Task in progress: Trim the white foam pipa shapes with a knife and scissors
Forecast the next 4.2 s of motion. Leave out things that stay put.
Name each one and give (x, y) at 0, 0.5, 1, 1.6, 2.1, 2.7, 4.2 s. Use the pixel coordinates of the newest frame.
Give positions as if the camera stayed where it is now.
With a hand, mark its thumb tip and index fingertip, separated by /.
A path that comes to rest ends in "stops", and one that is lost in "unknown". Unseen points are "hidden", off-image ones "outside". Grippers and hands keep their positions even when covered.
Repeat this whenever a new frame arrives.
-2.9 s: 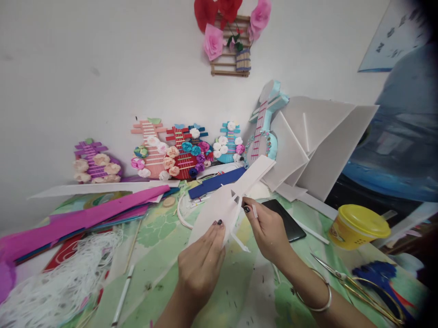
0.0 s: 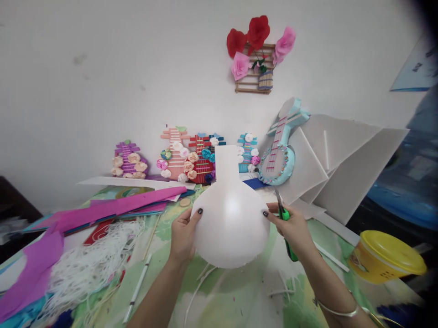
white foam pipa shape: (231, 217) (236, 207) (230, 208) stops
green utility knife: (285, 221) (279, 224) (272, 228) stops
left hand: (202, 210)/(202, 204) (212, 220)/(210, 209) (209, 219)/(208, 212) (208, 225)/(208, 226) (211, 232)/(211, 233) (210, 231)/(211, 230) (203, 221)/(203, 220)
right hand: (266, 212)/(267, 207) (266, 211)/(269, 209) (262, 220)/(263, 212) (262, 217)/(262, 210) (259, 218)/(262, 213) (259, 218)/(262, 214) (258, 221)/(260, 216)

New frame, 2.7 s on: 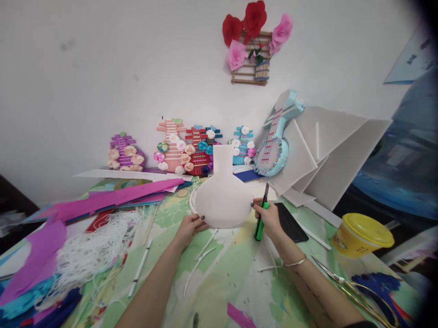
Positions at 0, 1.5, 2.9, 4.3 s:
white foam pipa shape: (223, 197) (223, 195) (216, 194) (220, 206)
left hand: (206, 217)/(207, 217) (200, 209)/(200, 208) (204, 210)/(202, 206) (204, 198)/(204, 193)

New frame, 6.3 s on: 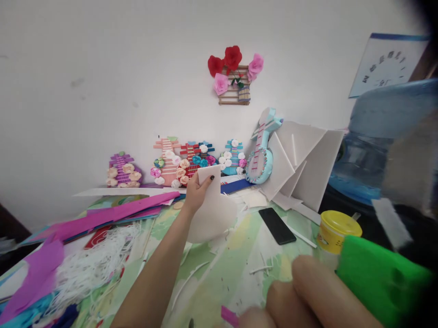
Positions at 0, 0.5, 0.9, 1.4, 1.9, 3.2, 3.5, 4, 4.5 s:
green utility knife: (255, 205) (283, 241) (228, 180) (221, 178) (220, 177) (223, 177) (224, 177) (223, 179) (223, 182)

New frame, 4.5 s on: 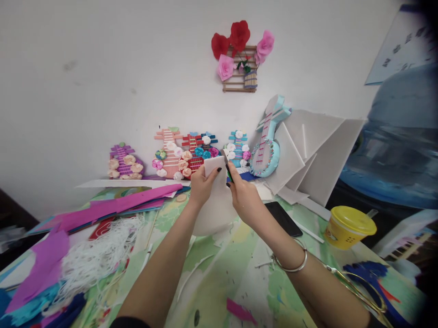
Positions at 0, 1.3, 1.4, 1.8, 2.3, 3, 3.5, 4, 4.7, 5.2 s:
green utility knife: (230, 175) (230, 183) (229, 185) (227, 182) (227, 185) (227, 194) (227, 182) (226, 194) (227, 195) (229, 196)
left hand: (218, 169)/(216, 165) (216, 168)/(214, 169) (216, 168)/(214, 169) (216, 168)/(213, 168) (215, 167)/(212, 171) (215, 166)/(211, 172) (215, 167)/(211, 171) (216, 166)/(211, 168) (218, 166)/(213, 169) (218, 167)/(212, 172)
right hand: (232, 185)/(230, 163) (229, 194)/(231, 182) (229, 195)/(231, 183) (227, 191)/(227, 181) (226, 195)/(226, 191) (226, 204)/(226, 199) (225, 194)/(225, 189) (224, 204)/(225, 200) (226, 206)/(227, 201) (228, 205)/(227, 201)

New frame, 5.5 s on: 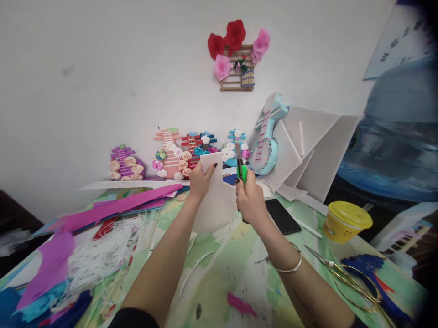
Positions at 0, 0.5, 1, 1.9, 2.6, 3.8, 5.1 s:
white foam pipa shape: (217, 202) (215, 211) (223, 258) (228, 284) (225, 286) (227, 285) (214, 254)
green utility knife: (242, 176) (256, 198) (251, 231) (260, 261) (259, 263) (259, 264) (237, 211)
left hand: (214, 164)/(210, 167) (206, 183)/(205, 188) (219, 201)/(215, 216) (227, 220)/(223, 238) (226, 221)/(220, 240) (229, 224)/(224, 241) (203, 203)/(203, 214)
right hand: (240, 182)/(238, 178) (251, 202)/(253, 207) (245, 235)/(237, 228) (255, 268)/(245, 267) (255, 269)/(240, 264) (253, 268)/(252, 278) (221, 208)/(226, 213)

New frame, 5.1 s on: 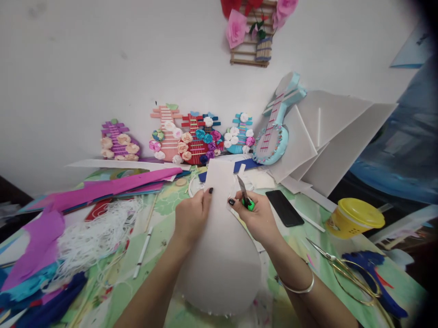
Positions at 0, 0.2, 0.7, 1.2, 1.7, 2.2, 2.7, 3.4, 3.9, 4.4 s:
white foam pipa shape: (221, 249) (221, 247) (223, 247) (221, 244) (223, 248) (216, 227) (216, 216) (218, 214) (215, 215) (240, 231)
green utility knife: (249, 204) (249, 203) (251, 197) (252, 200) (243, 204) (248, 197) (251, 195) (253, 193) (253, 194) (239, 197)
left hand: (209, 192)/(208, 203) (209, 191)/(209, 205) (207, 191)/(206, 206) (204, 189)/(202, 206) (211, 191)/(210, 206) (198, 187)/(201, 194) (206, 194)/(205, 193) (204, 192)/(207, 188) (202, 189)/(207, 186) (214, 200)/(210, 192)
right hand: (231, 200)/(236, 206) (230, 198)/(237, 204) (238, 191)/(241, 199) (233, 195)/(233, 198) (229, 204)/(232, 209) (233, 203)/(233, 198) (238, 197)/(239, 196) (242, 194)/(241, 189) (241, 192)/(239, 190) (227, 203)/(229, 197)

